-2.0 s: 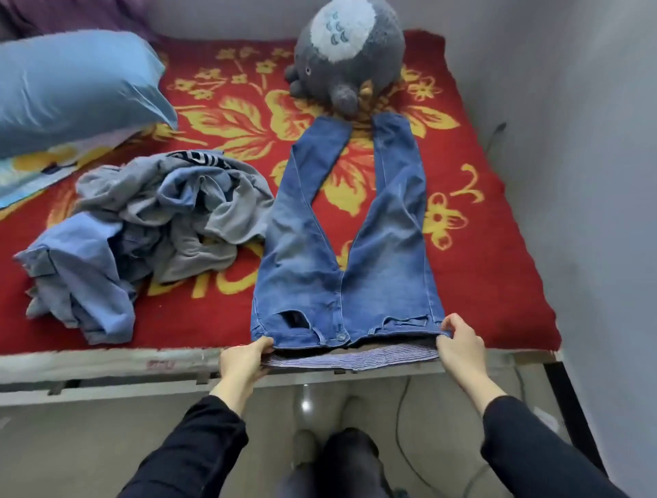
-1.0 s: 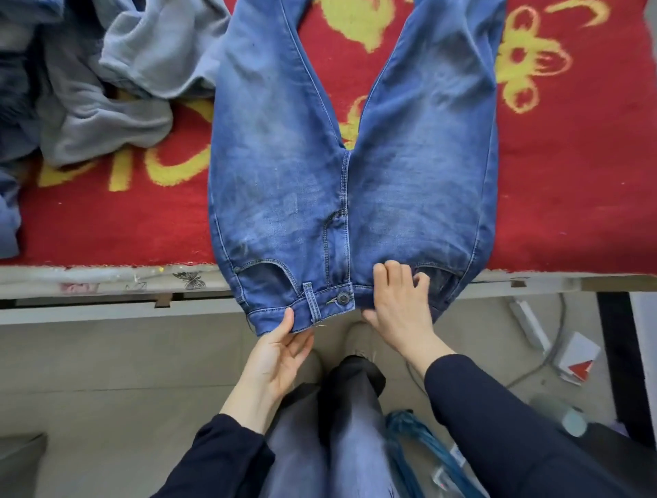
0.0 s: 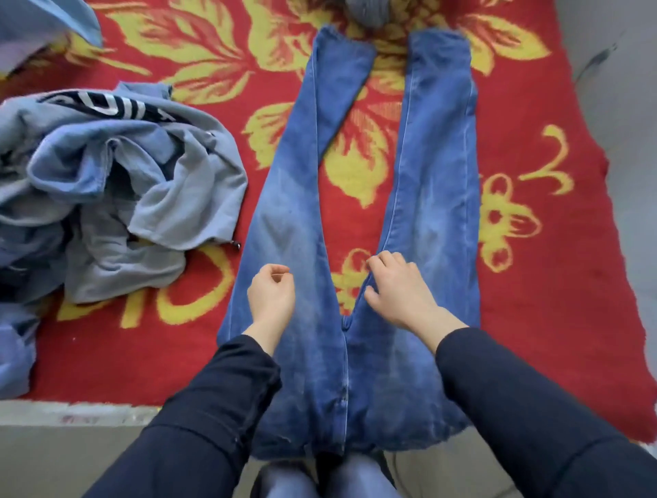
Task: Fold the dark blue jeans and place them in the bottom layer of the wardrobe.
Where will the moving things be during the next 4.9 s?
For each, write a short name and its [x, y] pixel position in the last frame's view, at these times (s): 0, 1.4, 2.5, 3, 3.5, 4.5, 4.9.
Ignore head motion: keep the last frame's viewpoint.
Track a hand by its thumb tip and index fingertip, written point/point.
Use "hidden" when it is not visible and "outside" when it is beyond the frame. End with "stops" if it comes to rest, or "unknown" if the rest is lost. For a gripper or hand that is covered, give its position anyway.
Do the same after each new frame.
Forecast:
dark blue jeans: [354, 329] [302, 156] [433, 215] [430, 223] [413, 249] [294, 243] [302, 261]
left hand: [282, 276]/[289, 271] [294, 32]/[301, 26] [412, 99]/[412, 109] [415, 126]/[412, 98] [418, 166]/[423, 166] [246, 233]/[250, 225] [263, 286]/[260, 294]
right hand: [371, 281]/[371, 269] [333, 4]/outside [455, 93]/[456, 89] [460, 86]/[454, 86] [459, 149]/[453, 162] [271, 109]/[283, 73] [316, 269]/[316, 255]

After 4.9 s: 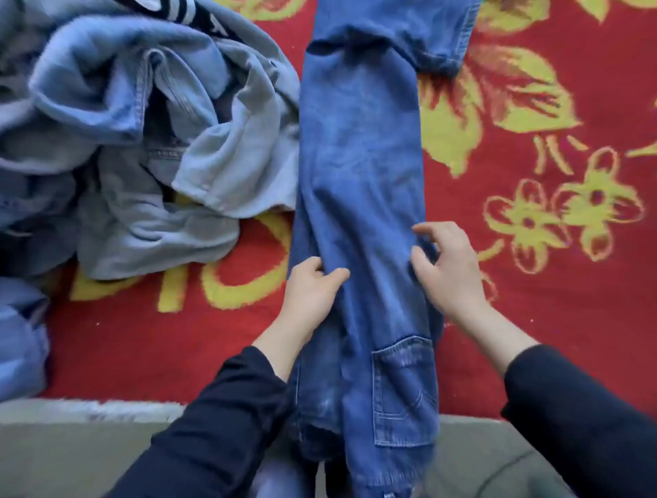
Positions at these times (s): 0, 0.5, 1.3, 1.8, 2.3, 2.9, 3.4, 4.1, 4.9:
dark blue jeans: [364, 236] [377, 291] [365, 270] [358, 203] [361, 132] [359, 105] [359, 118] [362, 199] [368, 302]
left hand: [350, 270]/[341, 278] [375, 439]/[386, 422] [296, 398]/[287, 409] [322, 176]/[313, 157] [331, 43]/[326, 23] [332, 9]/[333, 31] [333, 9]/[334, 21] [329, 297]/[301, 252] outside/[319, 464]
right hand: [418, 252]/[413, 234] [445, 394]/[451, 370] [405, 373]/[430, 354] [387, 190]/[396, 162] [439, 19]/[445, 23] outside outside [377, 273]/[395, 235] [397, 478]/[400, 456]

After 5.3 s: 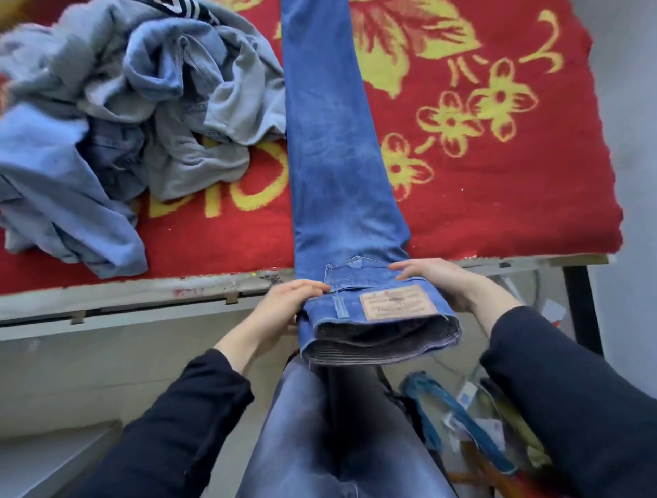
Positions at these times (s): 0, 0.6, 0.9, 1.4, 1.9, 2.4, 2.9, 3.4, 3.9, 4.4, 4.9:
dark blue jeans: [344, 190] [345, 117] [332, 69] [324, 46] [324, 46] [334, 71] [347, 99] [343, 111] [343, 108] [346, 130] [328, 198]
left hand: [321, 294]/[330, 287] [304, 51]/[298, 57] outside [316, 54]/[307, 28] [309, 165]/[318, 130] [324, 166]/[318, 173] [318, 86]/[319, 87] [306, 74]/[308, 59] [320, 93]/[310, 90] [330, 125]/[320, 109] [322, 227]/[307, 190]
right hand: [395, 282]/[387, 270] [386, 77]/[380, 84] outside [328, 57]/[332, 24] [352, 158]/[345, 128] [376, 162]/[377, 162] [371, 82]/[370, 81] [344, 69]/[349, 44] [348, 83]/[347, 80] [362, 121]/[362, 114] [350, 207]/[355, 180]

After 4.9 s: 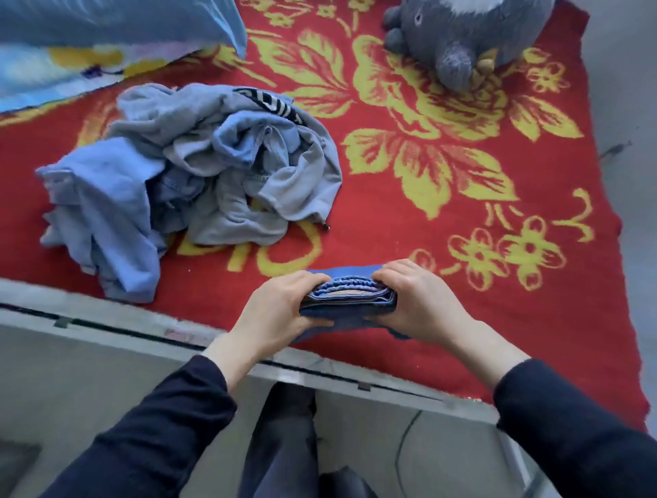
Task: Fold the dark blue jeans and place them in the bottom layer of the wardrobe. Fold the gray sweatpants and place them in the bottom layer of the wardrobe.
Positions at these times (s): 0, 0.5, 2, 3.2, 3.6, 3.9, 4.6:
dark blue jeans: [347, 303] outside outside outside outside stops
left hand: [332, 326]/[329, 285] outside outside outside outside outside outside
right hand: [365, 316]/[378, 290] outside outside outside outside outside outside

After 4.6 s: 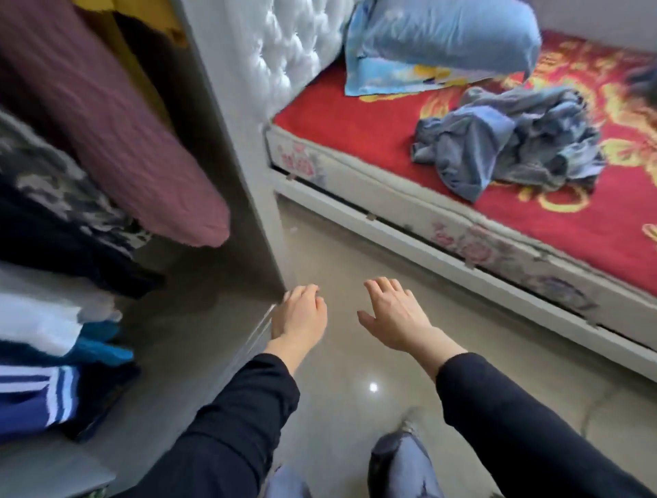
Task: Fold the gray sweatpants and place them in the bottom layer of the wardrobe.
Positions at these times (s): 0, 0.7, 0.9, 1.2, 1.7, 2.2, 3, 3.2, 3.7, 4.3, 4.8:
gray sweatpants: [549, 139] [549, 139] [549, 139] [549, 139] [524, 124] [607, 55] outside outside outside outside outside
left hand: [316, 296]/[317, 289] [553, 150]/[542, 153] [547, 128]/[538, 132] [546, 111]/[541, 114] [516, 94]/[515, 93] [618, 4]/outside outside outside outside outside outside
right hand: [357, 307]/[366, 283] [582, 166]/[585, 154] [573, 141]/[576, 136] [573, 126]/[573, 124] [551, 96]/[555, 82] outside outside outside outside outside outside

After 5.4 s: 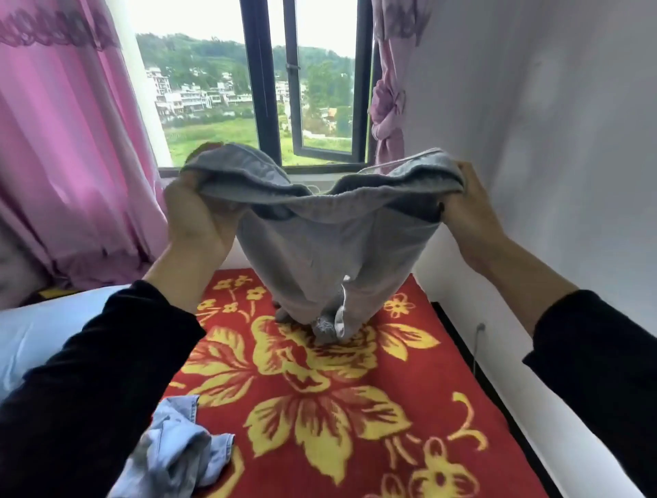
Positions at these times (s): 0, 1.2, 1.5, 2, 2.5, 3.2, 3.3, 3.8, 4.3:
gray sweatpants: [328, 241] outside outside outside outside outside outside outside outside
left hand: [221, 166]/[238, 152] outside outside outside outside outside outside outside outside
right hand: [440, 185]/[429, 165] outside outside outside outside outside outside outside outside

